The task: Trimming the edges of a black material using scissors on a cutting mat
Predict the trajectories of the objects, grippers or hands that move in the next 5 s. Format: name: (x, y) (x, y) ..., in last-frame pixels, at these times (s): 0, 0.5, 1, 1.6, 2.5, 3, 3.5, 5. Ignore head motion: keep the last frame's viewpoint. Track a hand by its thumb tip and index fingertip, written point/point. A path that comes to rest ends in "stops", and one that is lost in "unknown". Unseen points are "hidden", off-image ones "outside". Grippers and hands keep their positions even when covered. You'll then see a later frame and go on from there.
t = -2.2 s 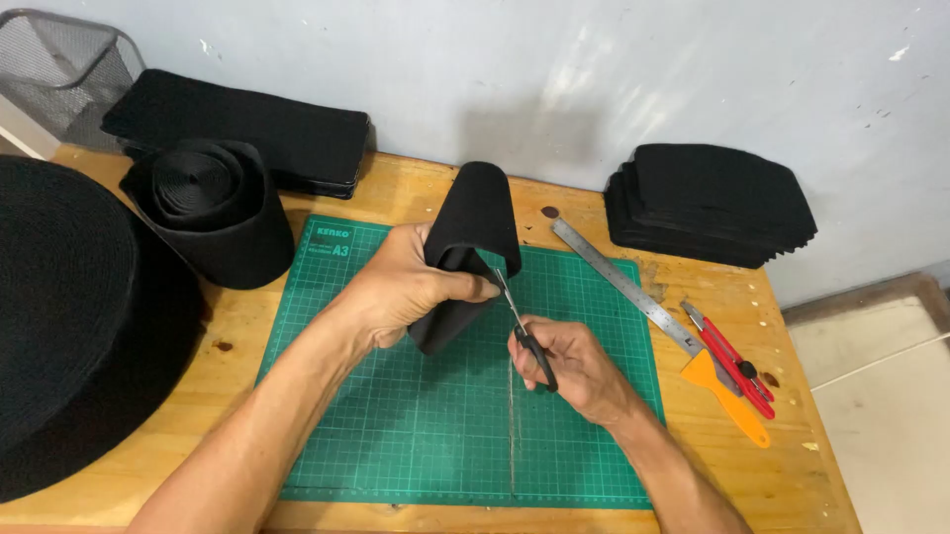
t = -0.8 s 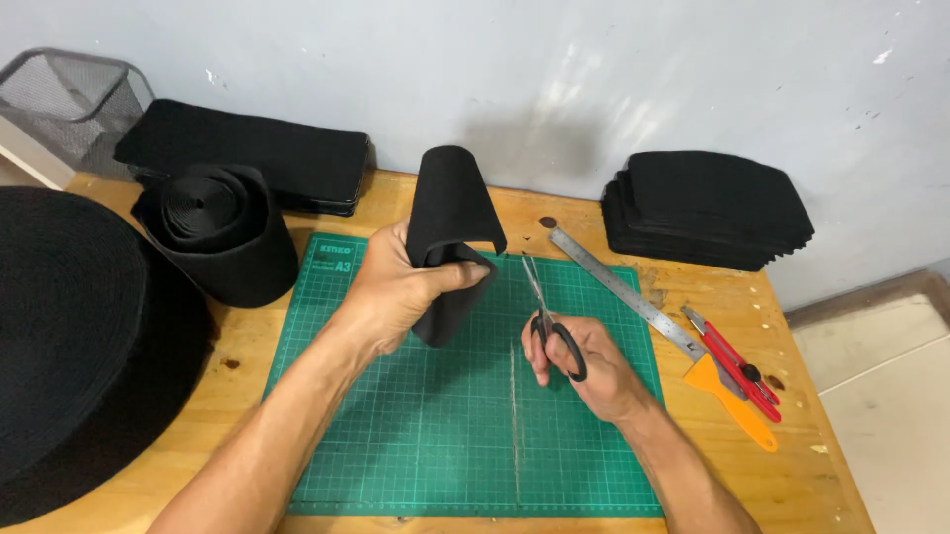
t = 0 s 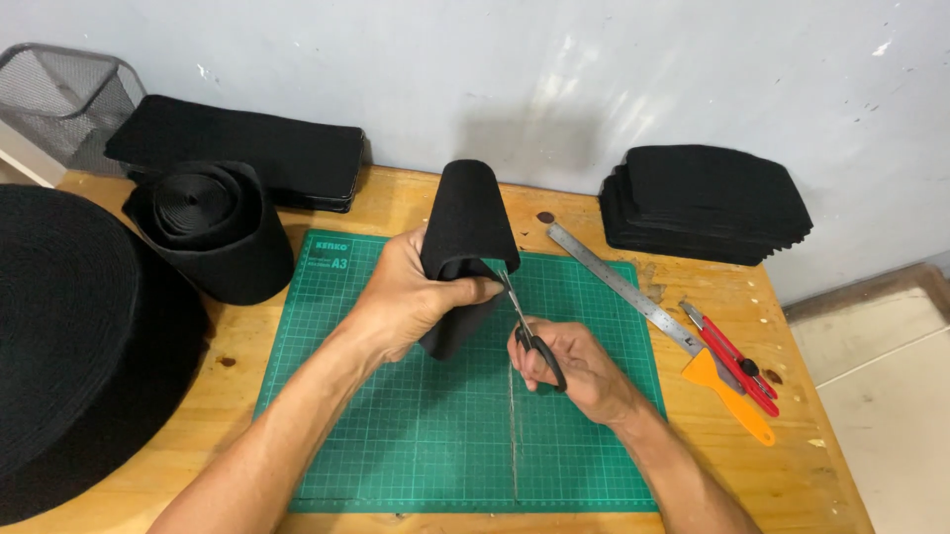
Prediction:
black fabric strip: (466, 240) (465, 241) (465, 242) (463, 244) (465, 249) (469, 251) (465, 251) (447, 307)
left hand: (496, 288)/(480, 260) (492, 286)/(476, 262) (492, 287)/(476, 263) (488, 287)/(473, 264) (492, 297)/(476, 274) (490, 302)/(478, 277) (489, 300)/(475, 276) (428, 208)/(419, 208)
right hand: (518, 355)/(524, 384) (514, 356)/(524, 385) (514, 355)/(523, 386) (511, 363)/(526, 387) (510, 363)/(529, 387) (510, 373)/(537, 393) (506, 365)/(537, 387) (508, 374)/(517, 350)

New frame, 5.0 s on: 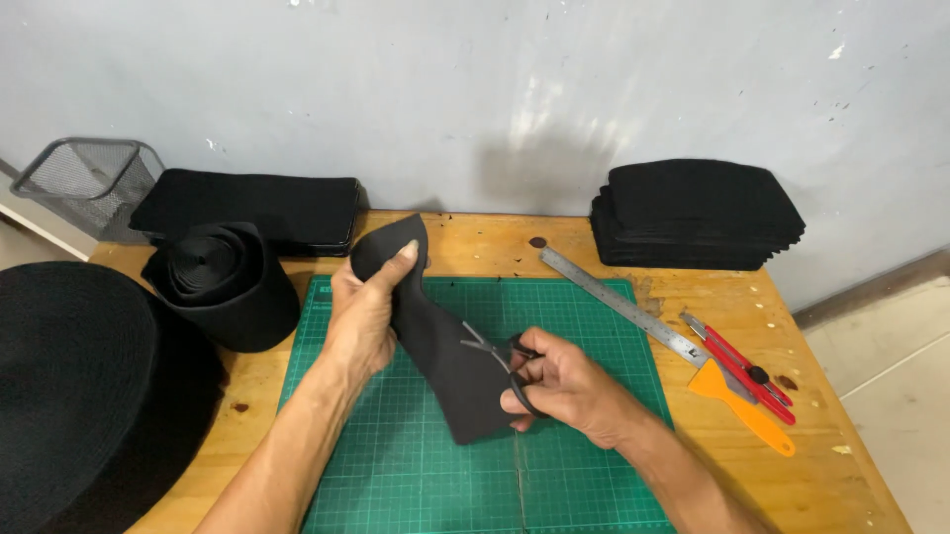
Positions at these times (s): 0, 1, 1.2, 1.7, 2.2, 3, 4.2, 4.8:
black fabric strip: (438, 338) (453, 396) (454, 398) (457, 400) (478, 384) (483, 407) (490, 406) (470, 401)
black-handled scissors: (506, 365) (520, 343) (520, 344) (519, 345) (524, 339) (515, 347) stops
left hand: (413, 247)/(407, 247) (483, 297)/(482, 284) (486, 298)/(483, 287) (490, 301)/(485, 289) (487, 297)/(483, 282) (493, 303)/(488, 315) (488, 301)/(452, 317) (491, 302)/(451, 312)
right hand: (502, 398)/(510, 374) (516, 367)/(525, 389) (516, 369)/(524, 387) (506, 367)/(530, 389) (515, 361)/(524, 383) (501, 376)/(509, 389) (501, 378)/(505, 390) (509, 377)/(526, 396)

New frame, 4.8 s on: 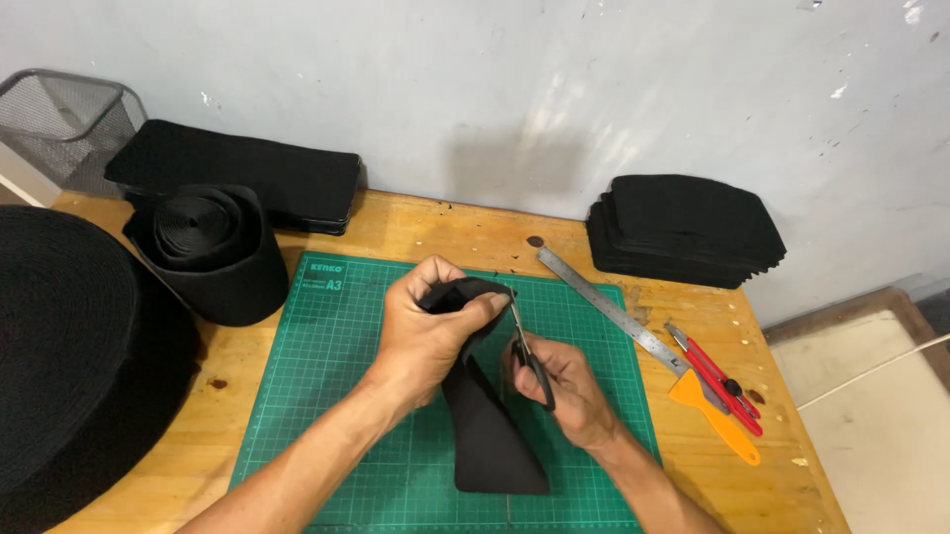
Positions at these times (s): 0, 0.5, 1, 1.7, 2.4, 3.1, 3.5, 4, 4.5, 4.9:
black fabric strip: (475, 393) (472, 388) (472, 389) (502, 409) (499, 414) (499, 413) (492, 408) (470, 409) (456, 408) (443, 407)
left hand: (502, 296)/(462, 302) (501, 295)/(461, 299) (499, 295)/(465, 298) (508, 305)/(470, 316) (510, 308)/(470, 325) (514, 309)/(471, 321) (513, 306)/(474, 317) stops
right hand: (519, 372)/(528, 392) (514, 367)/(524, 388) (513, 365)/(520, 388) (511, 371)/(495, 372) (506, 380)/(483, 349) (511, 379)/(485, 360) (511, 374)/(490, 367) (511, 381)/(517, 395) (510, 383)/(511, 398) (506, 383)/(507, 398)

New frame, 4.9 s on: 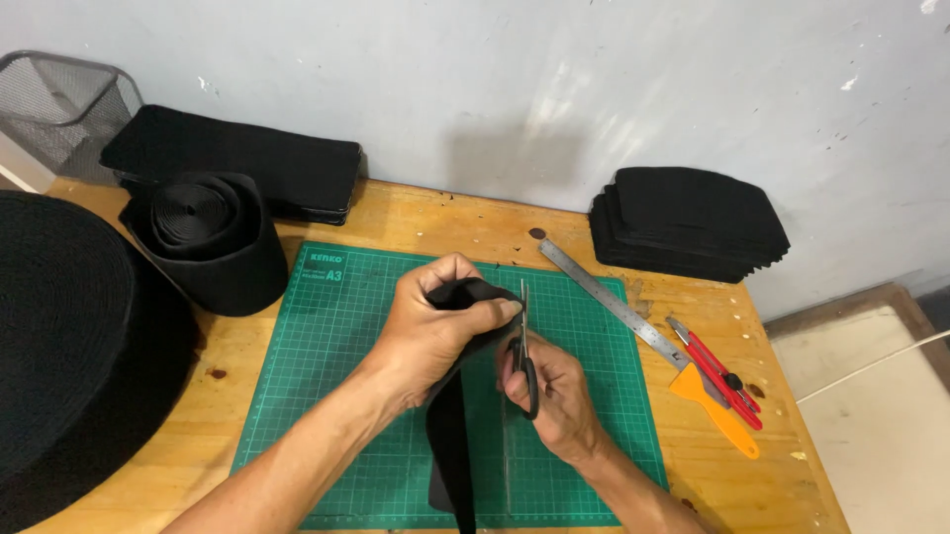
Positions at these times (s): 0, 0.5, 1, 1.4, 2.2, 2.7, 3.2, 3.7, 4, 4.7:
black fabric strip: (447, 400) (426, 397) (408, 394) (406, 392) (400, 390) (402, 389) (405, 389) (403, 390) (403, 390) (458, 367)
black-handled scissors: (524, 347) (517, 350) (511, 353) (511, 356) (506, 353) (506, 355) (506, 354) (507, 355) (509, 357) (589, 302)
left hand: (515, 304)/(476, 306) (508, 312)/(470, 301) (497, 313)/(466, 303) (497, 313)/(467, 303) (488, 316)/(460, 302) (487, 318)/(464, 306) (489, 318)/(466, 305) (488, 318)/(459, 307) (486, 320)/(463, 308) (489, 278)/(476, 263)
right hand: (511, 377)/(511, 392) (506, 380)/(510, 399) (498, 381)/(503, 397) (515, 388)/(498, 401) (494, 379)/(506, 398) (501, 387)/(500, 401) (501, 387)/(500, 398) (496, 388)/(504, 404) (505, 389)/(505, 400) (586, 313)/(548, 337)

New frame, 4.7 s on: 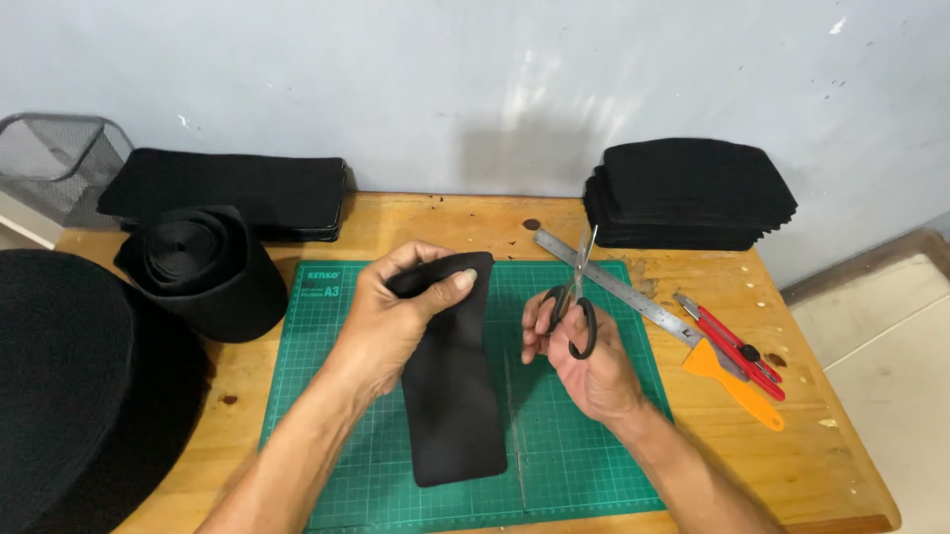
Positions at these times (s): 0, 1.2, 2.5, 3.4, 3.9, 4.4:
black fabric strip: (450, 368) (468, 416) (493, 289) (390, 266) (388, 251) (393, 246)
black-handled scissors: (576, 289) (559, 286) (570, 275) (521, 320) (511, 326) (512, 325)
left hand: (471, 276)/(459, 263) (520, 339)/(508, 342) (503, 336)/(504, 299) (477, 273)/(456, 266) (484, 282)/(459, 276) (489, 285)/(466, 278)
right hand: (572, 302)/(540, 329) (534, 313)/(561, 289) (548, 302)/(569, 284) (499, 346)/(518, 366) stops

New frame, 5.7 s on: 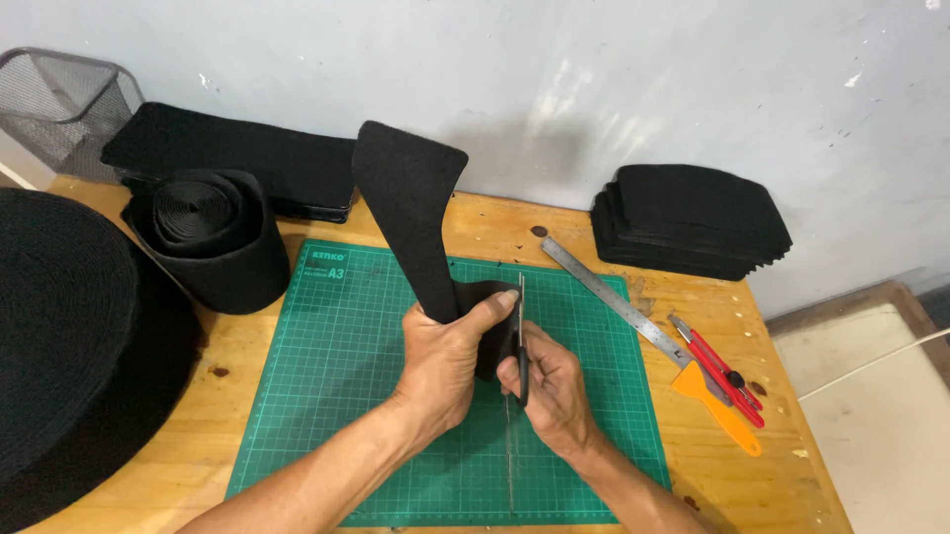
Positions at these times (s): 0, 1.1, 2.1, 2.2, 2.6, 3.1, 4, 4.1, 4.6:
black fabric strip: (423, 257) (438, 246) (442, 232) (444, 232) (444, 225) (448, 219) (454, 222) (455, 223) (459, 240)
black-handled scissors: (521, 340) (525, 340) (524, 338) (524, 338) (523, 336) (521, 336) (516, 342) (516, 342) (583, 296)
left hand: (511, 295)/(495, 309) (517, 298)/(499, 321) (516, 298)/(510, 300) (517, 299)/(503, 301) (508, 300)/(484, 305) (503, 301)/(491, 295) (490, 308)/(476, 294) (489, 307)/(478, 296) (500, 294)/(485, 281)
right hand: (504, 362)/(510, 391) (511, 366)/(507, 391) (511, 365)/(507, 386) (514, 366)/(507, 392) (507, 369)/(516, 392) (508, 371)/(523, 391) (510, 375)/(522, 394) (512, 374)/(518, 396) (561, 308)/(540, 324)

